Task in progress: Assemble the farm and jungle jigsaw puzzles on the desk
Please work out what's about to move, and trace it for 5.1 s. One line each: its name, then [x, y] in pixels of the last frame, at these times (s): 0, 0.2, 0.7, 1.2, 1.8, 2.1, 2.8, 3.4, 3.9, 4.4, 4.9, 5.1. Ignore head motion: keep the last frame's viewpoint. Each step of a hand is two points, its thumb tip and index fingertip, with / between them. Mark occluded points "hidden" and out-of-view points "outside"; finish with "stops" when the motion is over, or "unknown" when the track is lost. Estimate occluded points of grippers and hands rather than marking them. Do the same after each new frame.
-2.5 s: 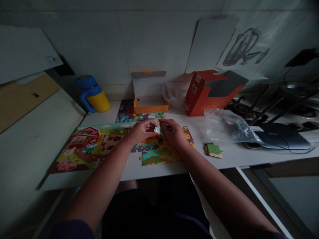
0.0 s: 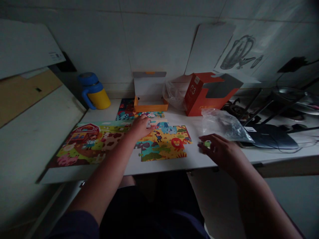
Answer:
blue and cream puzzle pieces: hidden hidden [155, 123] [159, 120] [160, 118] [161, 115] [156, 118] [157, 116] [158, 116] [156, 118] [157, 121] [164, 114]
left hand: [155, 128]/[152, 122] [156, 131]/[151, 121] [156, 131]/[152, 121] [155, 127]/[152, 119] [153, 119]/[150, 122] [152, 117]/[150, 118] [149, 114]/[150, 114] [153, 117]/[151, 109] [157, 121]/[155, 115] [153, 121]/[155, 121] [150, 124]/[155, 118] [150, 123]/[154, 114]
right hand: [201, 145]/[199, 141] [177, 130]/[175, 129] [165, 120]/[167, 120] [164, 125]/[165, 117] [165, 120]/[166, 118] [165, 115]/[167, 115] [158, 120]/[159, 119] [159, 118]/[163, 114] [160, 116]/[160, 119] [159, 121]/[159, 118] [160, 123]/[157, 122] [169, 117]/[167, 115]

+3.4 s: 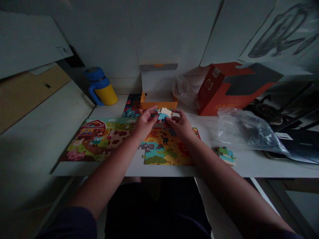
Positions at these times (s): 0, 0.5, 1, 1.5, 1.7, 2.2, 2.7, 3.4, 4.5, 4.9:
blue and cream puzzle pieces: [164, 115] [166, 115] [164, 116] [164, 119] [172, 112] [189, 117] stops
left hand: [160, 116]/[158, 107] [164, 120]/[162, 113] [159, 121]/[162, 120] [157, 123]/[162, 116] [157, 122]/[161, 112] [152, 117]/[156, 117] [158, 121]/[158, 124] [159, 120]/[156, 121] stops
right hand: [166, 118]/[171, 113] [168, 115]/[168, 118] [167, 120]/[167, 117] [168, 122]/[165, 121] [178, 116]/[176, 114] [188, 118]/[188, 115] [174, 133]/[176, 127] [178, 112]/[180, 116] [195, 138]/[191, 129] [194, 136]/[187, 129]

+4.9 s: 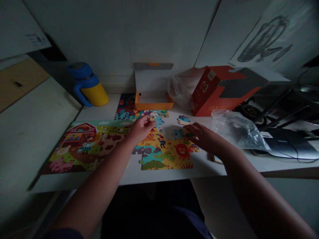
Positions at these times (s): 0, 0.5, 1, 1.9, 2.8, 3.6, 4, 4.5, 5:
orange and green patterned puzzle pieces: [157, 120] [157, 121] [164, 127] [166, 125] [185, 120] [183, 119] stops
puzzle pieces topped by blue elephant: [178, 134] [178, 134] [178, 134] [178, 134] [178, 134] [178, 134] [178, 134] [182, 134] [197, 141]
left hand: [156, 122]/[153, 122] [155, 121]/[153, 122] [157, 124]/[161, 121] [159, 127]/[161, 124] [156, 124]/[158, 122] [156, 127]/[158, 126] [156, 127]/[157, 128] stops
right hand: [190, 137]/[183, 130] [194, 133]/[192, 132] [171, 127]/[169, 125] [171, 125]/[169, 124] [183, 122]/[187, 115] [179, 138]/[177, 131] [180, 142]/[177, 129] [181, 135]/[180, 134] [199, 142]/[197, 135]

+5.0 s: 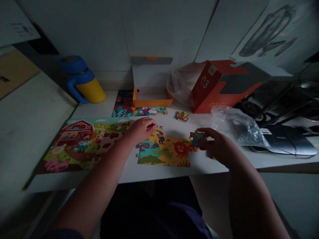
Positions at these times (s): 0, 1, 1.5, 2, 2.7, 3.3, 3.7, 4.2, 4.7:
puzzle pieces topped by blue elephant: [197, 139] [194, 143] [197, 144] [185, 143] [184, 145] [184, 146] [185, 144] [185, 146] [184, 139]
left hand: [156, 126]/[157, 128] [156, 126]/[157, 128] [161, 131]/[162, 132] [159, 129]/[159, 131] [159, 130]/[159, 131] [163, 138]/[163, 134] [161, 139]/[163, 137] [175, 159]/[176, 157] [166, 175]/[170, 162]
right hand: [198, 139]/[196, 132] [192, 151]/[190, 138] [196, 146]/[193, 143] [187, 144]/[183, 141] [184, 147]/[184, 140] [182, 150]/[178, 141] [186, 144]/[183, 142] [187, 148]/[183, 145] [184, 139]/[184, 137]

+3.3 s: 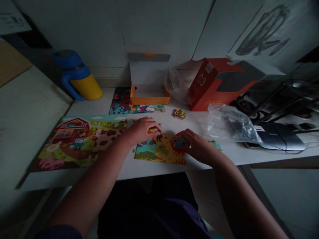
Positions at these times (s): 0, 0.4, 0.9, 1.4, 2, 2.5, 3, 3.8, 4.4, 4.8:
puzzle pieces topped by blue elephant: [181, 143] [182, 141] [182, 142] [181, 136] [170, 137] [167, 136] [169, 139] [169, 138] [183, 134] [188, 146]
jungle jigsaw puzzle: [156, 145] [156, 145] [156, 145] [156, 145] [149, 137] [148, 137] [148, 137] [148, 137] [149, 135] [149, 135]
left hand: [160, 135]/[160, 131] [159, 136]/[161, 134] [172, 156]/[173, 153] [163, 171]/[168, 159] [166, 177]/[168, 160] [165, 177]/[167, 158] [165, 177]/[167, 159] [165, 176]/[167, 159] [167, 176]/[168, 158] [169, 175]/[170, 157]
right hand: [179, 146]/[176, 138] [183, 141]/[180, 139] [184, 145]/[180, 141] [181, 136]/[181, 134] [170, 140]/[163, 139] [168, 142]/[162, 137] [169, 147]/[167, 135] [169, 145]/[165, 133] [180, 135]/[179, 133] [185, 148]/[186, 142]

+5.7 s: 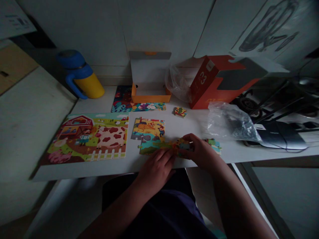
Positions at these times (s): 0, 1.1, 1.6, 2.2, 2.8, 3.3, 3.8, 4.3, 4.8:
puzzle pieces topped by blue elephant: [183, 145] [168, 141] [183, 140] [214, 145] [214, 146] [200, 142] [190, 125] stops
left hand: [174, 171]/[177, 155] [167, 157]/[162, 138] [167, 159]/[164, 139] [170, 159]/[170, 142] [170, 158]/[172, 146] [156, 159]/[158, 149] [158, 163]/[161, 151] [161, 169]/[164, 158] [162, 169]/[164, 159]
right hand: [181, 150]/[182, 141] [167, 146]/[164, 139] [185, 142]/[186, 133] [217, 143]/[216, 139] [211, 153]/[216, 137] [199, 149]/[198, 135] [190, 132]/[188, 120] [180, 156]/[178, 145] [178, 158]/[177, 148]

